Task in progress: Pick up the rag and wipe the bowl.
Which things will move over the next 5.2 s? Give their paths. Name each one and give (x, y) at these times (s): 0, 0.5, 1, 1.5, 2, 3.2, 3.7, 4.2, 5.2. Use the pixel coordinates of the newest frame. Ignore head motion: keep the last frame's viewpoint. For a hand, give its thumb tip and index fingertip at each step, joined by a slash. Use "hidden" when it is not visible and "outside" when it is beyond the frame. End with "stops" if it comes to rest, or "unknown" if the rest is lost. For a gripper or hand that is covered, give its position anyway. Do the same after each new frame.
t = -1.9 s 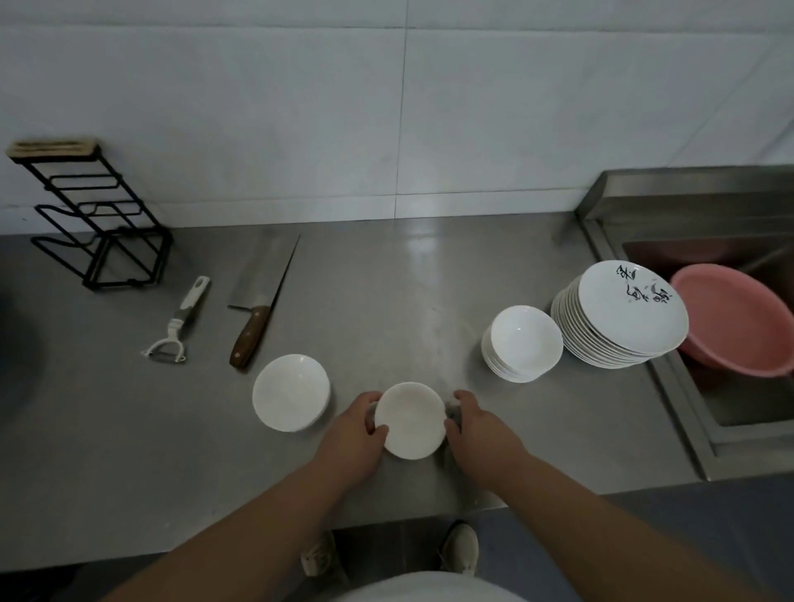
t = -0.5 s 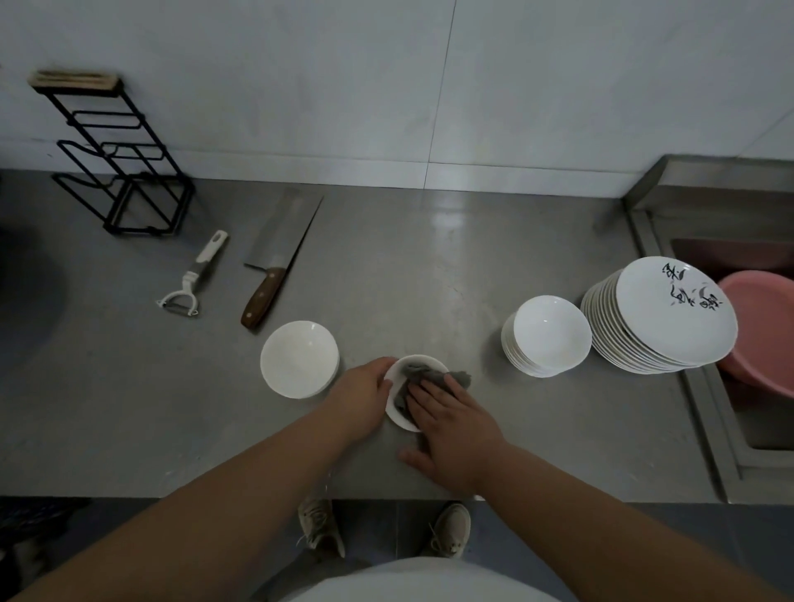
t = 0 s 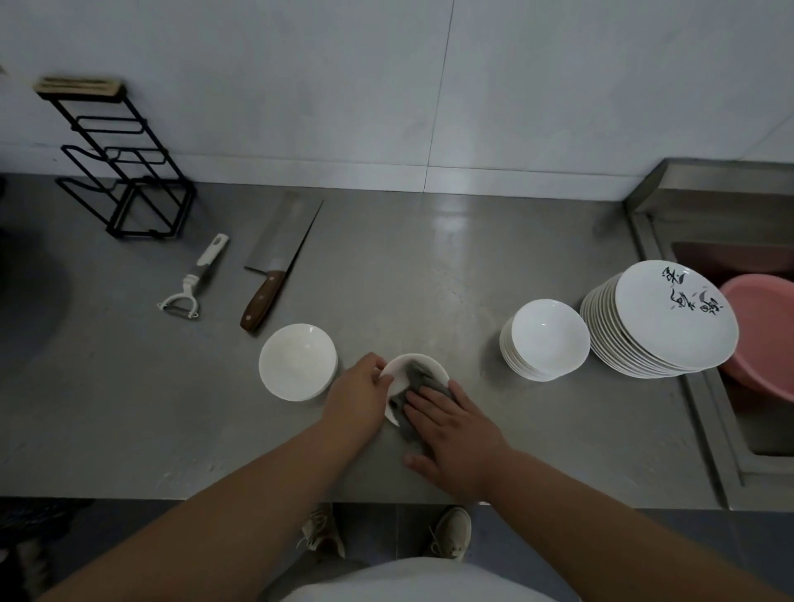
gray rag: (416, 393) (422, 388) (426, 390) (429, 389) (427, 393) (452, 348) (496, 258) (446, 230) (509, 226)
small white bowl: (414, 390) (421, 388) (426, 389) (427, 391) (423, 405) (414, 301) (415, 255) (415, 260) (476, 271)
left hand: (390, 374)/(389, 371) (394, 379)/(394, 362) (397, 386)/(398, 374) (401, 387)/(404, 373) (403, 377)/(419, 367) (394, 289)/(385, 275) (368, 255)/(348, 213) (388, 270)/(416, 230) (465, 239)/(519, 210)
right hand: (403, 452)/(407, 404) (412, 442)/(411, 392) (414, 439)/(411, 393) (421, 447)/(413, 397) (436, 440)/(424, 394) (478, 268)/(443, 293) (468, 261)/(488, 226) (472, 292)/(451, 231) (557, 239)/(526, 174)

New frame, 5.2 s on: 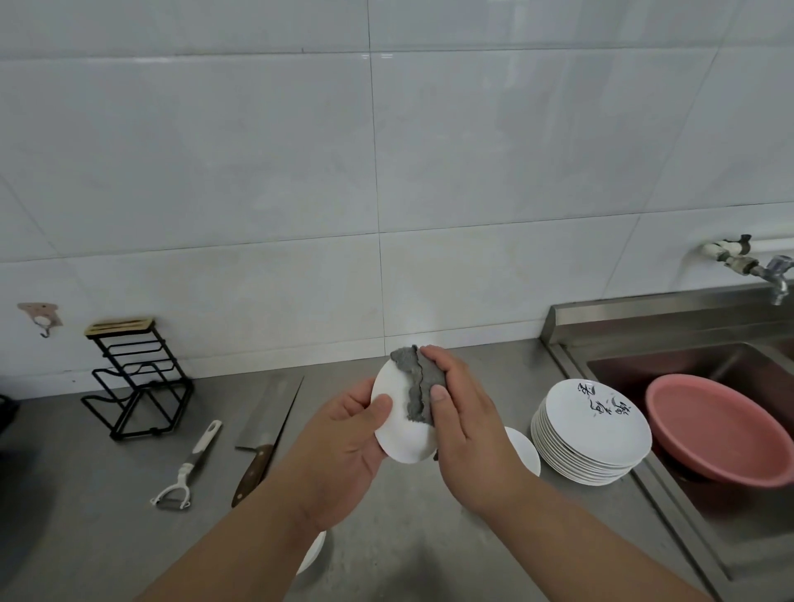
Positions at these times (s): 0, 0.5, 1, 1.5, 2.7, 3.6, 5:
gray rag: (418, 381) (435, 375) (436, 379) (442, 378) (457, 386) (590, 520) hidden
small white bowl: (404, 411) (417, 404) (425, 412) (431, 411) (433, 377) (527, 460) (506, 457)
left hand: (393, 393)/(420, 371) (410, 407)/(424, 378) (423, 432)/(444, 386) (430, 421)/(443, 381) (430, 395)/(439, 361) (502, 441)/(516, 430) (486, 451)/(474, 437)
right hand: (442, 384)/(423, 351) (450, 378)/(440, 347) (456, 376)/(436, 351) (463, 375)/(442, 353) (475, 361)/(449, 350) (571, 446)/(552, 480) (537, 448)/(545, 468)

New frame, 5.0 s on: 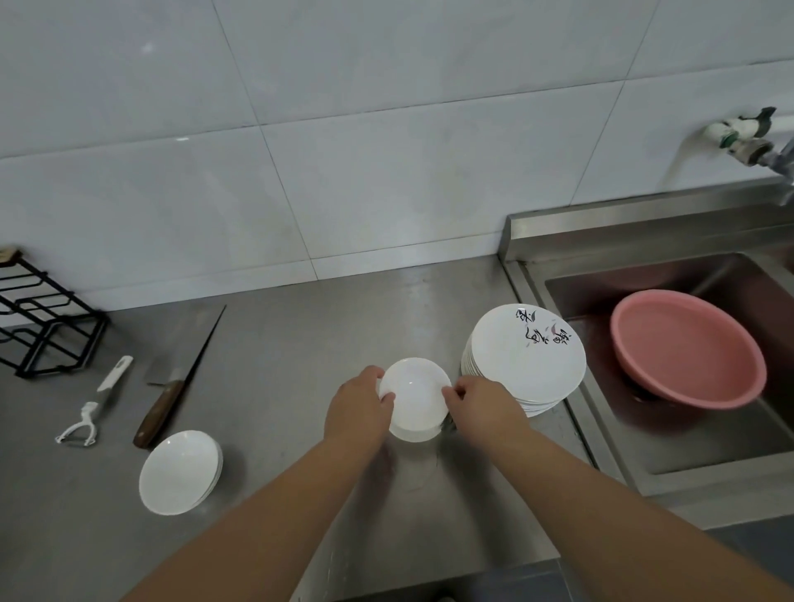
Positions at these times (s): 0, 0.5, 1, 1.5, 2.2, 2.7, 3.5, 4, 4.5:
gray rag: hidden (432, 454) (252, 456) hidden hidden (283, 470) (274, 481) (294, 471) (292, 476)
small white bowl: (180, 472) (180, 472) (180, 472) (162, 472) (280, 487) (271, 486) (281, 480) (290, 477) (296, 480)
left hand: (389, 390)/(381, 374) (342, 408)/(329, 400) (156, 469)/(133, 445) (149, 482)/(145, 465) (261, 493)/(263, 467) (265, 492)/(264, 473) (260, 480)/(274, 467) (272, 491)/(279, 459) (280, 496)/(290, 458)
right hand: (447, 386)/(455, 407) (417, 413)/(434, 418) (218, 459)/(247, 427) (205, 460)/(219, 459) (318, 487)/(331, 491) (291, 465)/(292, 452) (255, 536)/(271, 485) (274, 541)/(297, 493) (278, 540)/(294, 490)

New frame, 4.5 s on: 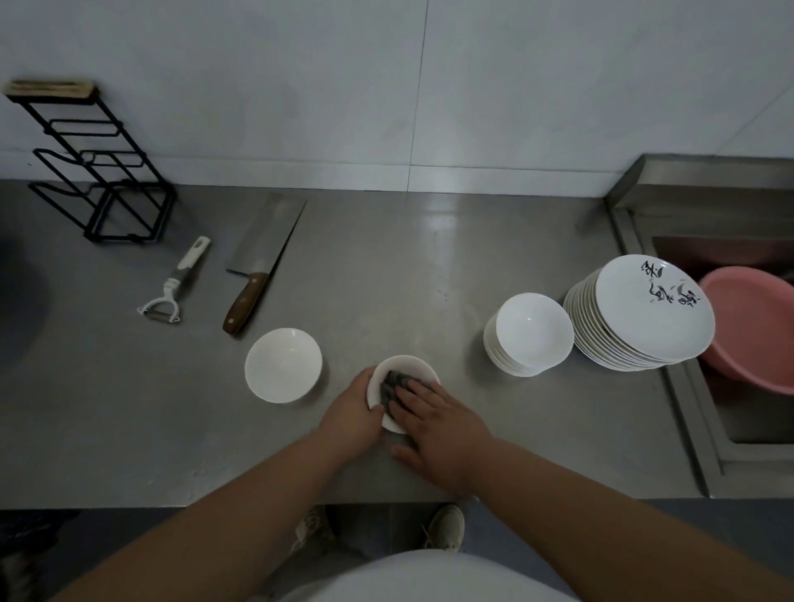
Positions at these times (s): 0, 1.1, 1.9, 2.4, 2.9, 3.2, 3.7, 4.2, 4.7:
gray rag: (396, 387) (435, 376) (439, 338) (478, 217) (432, 256) (448, 239) (480, 239) (498, 246) (505, 260)
small white bowl: (403, 392) (408, 388) (409, 288) (368, 245) (390, 257) (410, 251) (441, 237) (458, 242) (463, 265)
left hand: (381, 403)/(389, 370) (381, 391)/(389, 371) (364, 269)/(364, 273) (349, 251)/(358, 222) (371, 240)/(404, 220) (402, 262)/(436, 217) (428, 262)/(453, 211) (439, 290)/(468, 220) (451, 239)/(469, 216)
right hand: (389, 444)/(391, 401) (429, 382)/(441, 400) (454, 278)/(441, 292) (531, 203)/(498, 170) (446, 239)/(441, 186) (457, 214)/(465, 172) (519, 204)/(491, 155) (541, 213)/(505, 164) (546, 220)/(501, 185)

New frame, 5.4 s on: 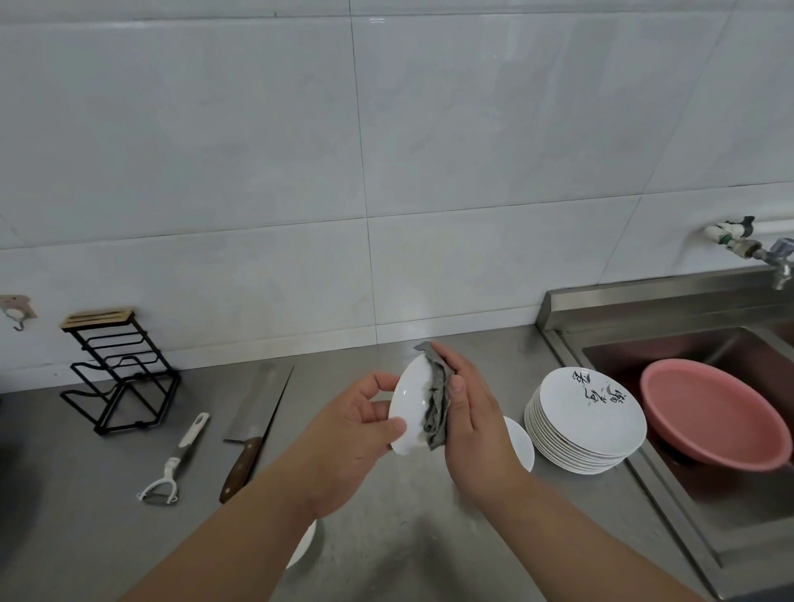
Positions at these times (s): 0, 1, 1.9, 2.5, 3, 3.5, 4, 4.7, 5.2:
gray rag: (435, 396) (427, 400) (497, 472) (575, 503) (554, 481) (544, 480) (484, 493) (315, 567) (322, 556)
small white bowl: (414, 403) (408, 411) (436, 410) (523, 455) (509, 446) (499, 447) stops
small white bowl: (303, 544) (303, 544) (303, 544) (303, 544) (303, 544) (303, 544) (303, 544) (275, 525) (281, 514)
left hand: (400, 425)/(406, 393) (404, 422)/(414, 386) (420, 409)/(428, 388) (494, 461)/(502, 454) (475, 453)/(487, 443) (475, 447)/(468, 434) (379, 495)/(369, 489) (259, 549)/(252, 525) (266, 528)/(255, 497)
right hand: (459, 373)/(436, 346) (447, 378)/(426, 352) (493, 475)/(474, 424) (568, 445)/(557, 494) (547, 447)/(552, 457) (532, 438)/(541, 456) (471, 459)/(484, 471) (302, 531)/(313, 503) (311, 519)/(325, 493)

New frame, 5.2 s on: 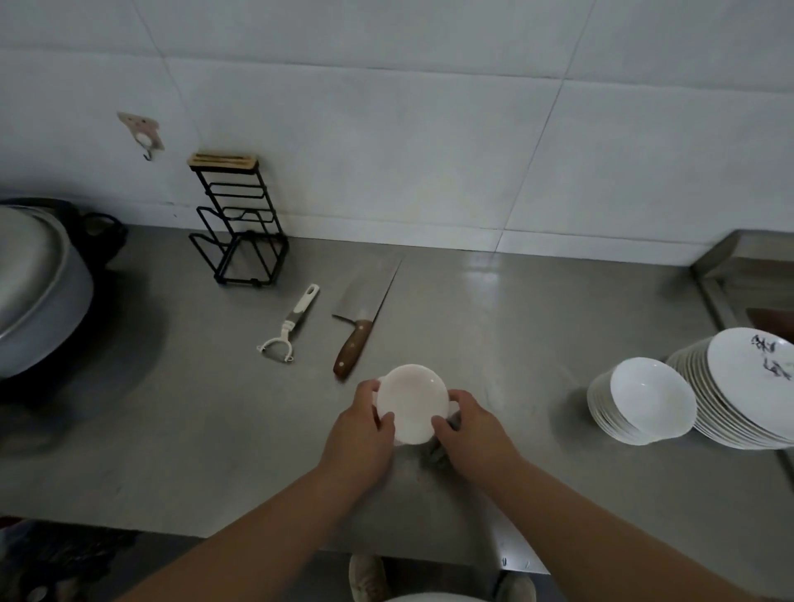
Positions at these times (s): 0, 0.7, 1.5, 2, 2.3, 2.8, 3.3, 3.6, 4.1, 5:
gray rag: (440, 449) (549, 491) (512, 439) (516, 438) (517, 441) (517, 444) (519, 444) (520, 445) (520, 430) (572, 444)
small white bowl: (412, 403) (511, 446) (509, 443) (510, 446) (511, 446) (513, 442) (516, 442) (516, 442) (519, 442) (520, 394)
left hand: (390, 410)/(379, 379) (491, 459)/(485, 434) (486, 453)/(487, 433) (481, 431)/(487, 412) (497, 439)/(492, 431) (506, 455)/(493, 427) (509, 456)/(502, 426) (494, 437)/(487, 427) (496, 438)/(500, 431) (489, 395)/(490, 380)
right hand: (434, 414)/(445, 392) (542, 458)/(542, 436) (517, 503)/(504, 436) (525, 500)/(516, 457) (526, 504)/(509, 453) (520, 488)/(502, 445) (524, 494)/(502, 446) (525, 494)/(505, 443) (538, 494)/(516, 450) (563, 388)/(550, 400)

